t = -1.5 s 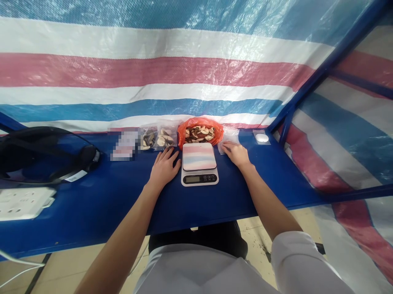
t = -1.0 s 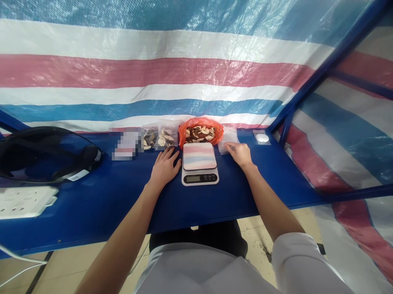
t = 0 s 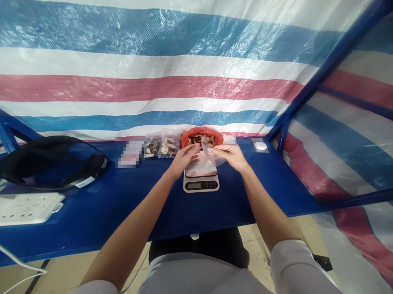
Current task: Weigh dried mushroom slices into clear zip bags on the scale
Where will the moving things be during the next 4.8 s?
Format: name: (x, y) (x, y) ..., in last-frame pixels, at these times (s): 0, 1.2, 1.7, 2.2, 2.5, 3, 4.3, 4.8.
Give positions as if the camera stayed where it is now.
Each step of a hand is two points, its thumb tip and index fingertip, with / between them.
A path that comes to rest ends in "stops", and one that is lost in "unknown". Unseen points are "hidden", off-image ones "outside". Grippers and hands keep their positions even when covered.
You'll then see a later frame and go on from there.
clear zip bag: (203, 160) (194, 153) (196, 147) (190, 162) (191, 159) (188, 160) (189, 154) (190, 157)
left hand: (199, 146)/(201, 145) (192, 142)/(193, 142) (188, 139)/(187, 143) (190, 144)/(187, 146) (190, 139)/(185, 149) (192, 142)/(190, 148) (193, 145)/(188, 152) (189, 147)/(184, 153)
right hand: (212, 152)/(210, 150) (195, 142)/(195, 143) (199, 138)/(199, 142) (193, 144)/(194, 147) (195, 142)/(197, 147) (193, 144)/(193, 149) (194, 146)/(198, 150) (200, 149)/(203, 152)

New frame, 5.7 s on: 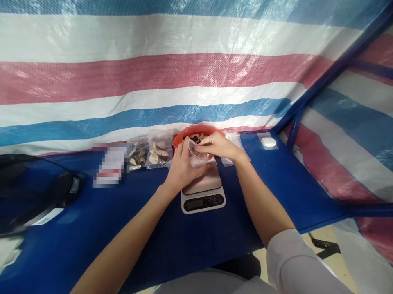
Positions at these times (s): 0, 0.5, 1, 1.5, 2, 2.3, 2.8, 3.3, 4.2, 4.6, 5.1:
clear zip bag: (195, 157) (193, 153) (193, 156) (194, 157) (192, 155) (190, 155) (174, 153) (170, 152) (174, 153) (175, 153) (185, 156)
dried mushroom slice: hidden hidden hidden hidden hidden hidden hidden hidden hidden (204, 146) (198, 138)
left hand: (208, 166)/(191, 136) (203, 160)/(192, 138) (205, 164)/(190, 138) (204, 160)/(193, 139) (200, 158)/(192, 140) (200, 157)/(192, 143) (188, 146)/(180, 137) (184, 144)/(177, 139) (188, 146)/(181, 138) (189, 147)/(184, 140) (196, 156)/(192, 143)
right hand: (195, 151)/(200, 156) (201, 140)/(199, 143) (194, 149)/(194, 155) (190, 152)/(190, 156) (192, 148)/(199, 153) (199, 146)/(200, 153) (203, 138)/(202, 138) (205, 146)/(204, 148) (206, 145)/(201, 145) (207, 144)/(204, 147) (195, 142)/(191, 141)

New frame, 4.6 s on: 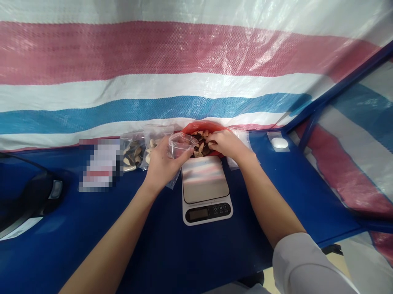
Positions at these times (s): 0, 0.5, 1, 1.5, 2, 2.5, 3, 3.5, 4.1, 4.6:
clear zip bag: (177, 155) (188, 159) (186, 160) (176, 154) (179, 155) (180, 155) (183, 155) (189, 159) (186, 155) (182, 155)
dried mushroom slice: (209, 145) (205, 139) (189, 147) hidden hidden hidden hidden hidden hidden hidden
dried mushroom slice: hidden hidden hidden hidden hidden (202, 147) (204, 140) (192, 149) hidden hidden
left hand: (194, 148)/(187, 138) (202, 158)/(196, 143) (203, 157)/(197, 144) (194, 150)/(186, 139) (196, 152)/(186, 136) (197, 152)/(187, 139) (198, 155)/(190, 142) (204, 162)/(199, 141) (201, 158)/(193, 138) (197, 154)/(189, 140)
right hand: (212, 143)/(208, 146) (202, 143)/(197, 141) (194, 151)/(182, 149) (208, 144)/(203, 144) (203, 150)/(198, 143) (202, 145)/(199, 144) (206, 141)/(200, 142) (197, 151)/(189, 156) (203, 146)/(193, 147) (204, 150)/(200, 150)

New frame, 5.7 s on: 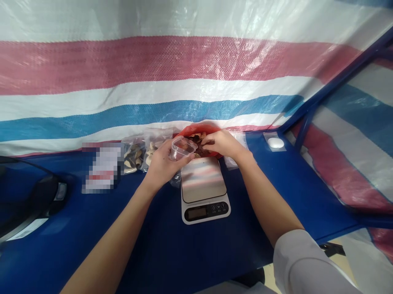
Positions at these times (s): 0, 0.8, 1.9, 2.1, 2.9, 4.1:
clear zip bag: (180, 155) (184, 160) (174, 156) (174, 156) (185, 159) (202, 168)
dried mushroom slice: (203, 143) (181, 155) hidden hidden hidden hidden
left hand: (194, 155)/(186, 142) (199, 160)/(194, 146) (188, 151)/(179, 137) (188, 151)/(180, 138) (199, 162)/(196, 147) (200, 174)/(193, 150)
right hand: (204, 146)/(200, 148) (189, 151)/(181, 152) (192, 153)/(193, 156) (194, 151)/(195, 156) (192, 151)/(190, 156) (217, 164)/(216, 161)

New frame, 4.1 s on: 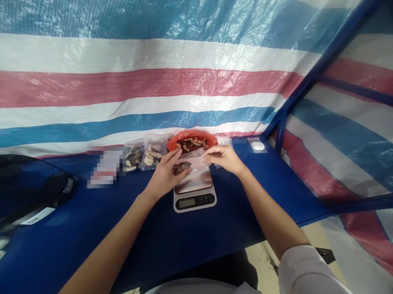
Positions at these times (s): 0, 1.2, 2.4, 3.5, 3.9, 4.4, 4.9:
clear zip bag: (192, 164) (195, 166) (195, 166) (196, 168) (193, 163) (176, 155) (165, 157)
left hand: (190, 169)/(184, 150) (169, 184)/(170, 171) (169, 185)/(168, 171) (185, 178)/(187, 168) (201, 171)/(191, 145) (185, 153)/(180, 137) (174, 150)/(167, 138)
right hand: (203, 159)/(203, 157) (220, 175)/(216, 166) (220, 174)/(216, 167) (212, 163)/(212, 157) (196, 158)/(194, 152) (193, 140)/(190, 136) (191, 151)/(187, 153)

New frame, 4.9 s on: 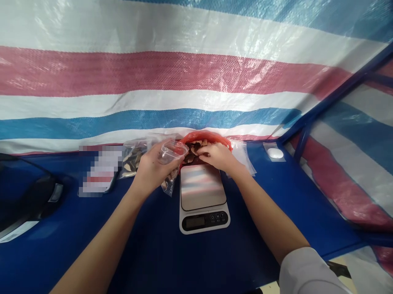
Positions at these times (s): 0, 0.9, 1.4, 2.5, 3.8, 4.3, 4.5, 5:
clear zip bag: (172, 163) (175, 164) (177, 165) (177, 165) (186, 165) (199, 169) (206, 173) (207, 177)
left hand: (184, 157)/(175, 141) (189, 158)/(183, 149) (193, 161)/(184, 143) (191, 161)/(185, 144) (201, 170)/(197, 150) (206, 180)/(199, 153) (198, 188)/(196, 165) (191, 189)/(192, 171)
right hand: (201, 156)/(196, 157) (210, 153)/(208, 153) (209, 154)/(207, 155) (207, 155)/(203, 158) (191, 164)/(185, 162) (212, 172)/(210, 168) (228, 177)/(226, 173) (232, 181)/(229, 178)

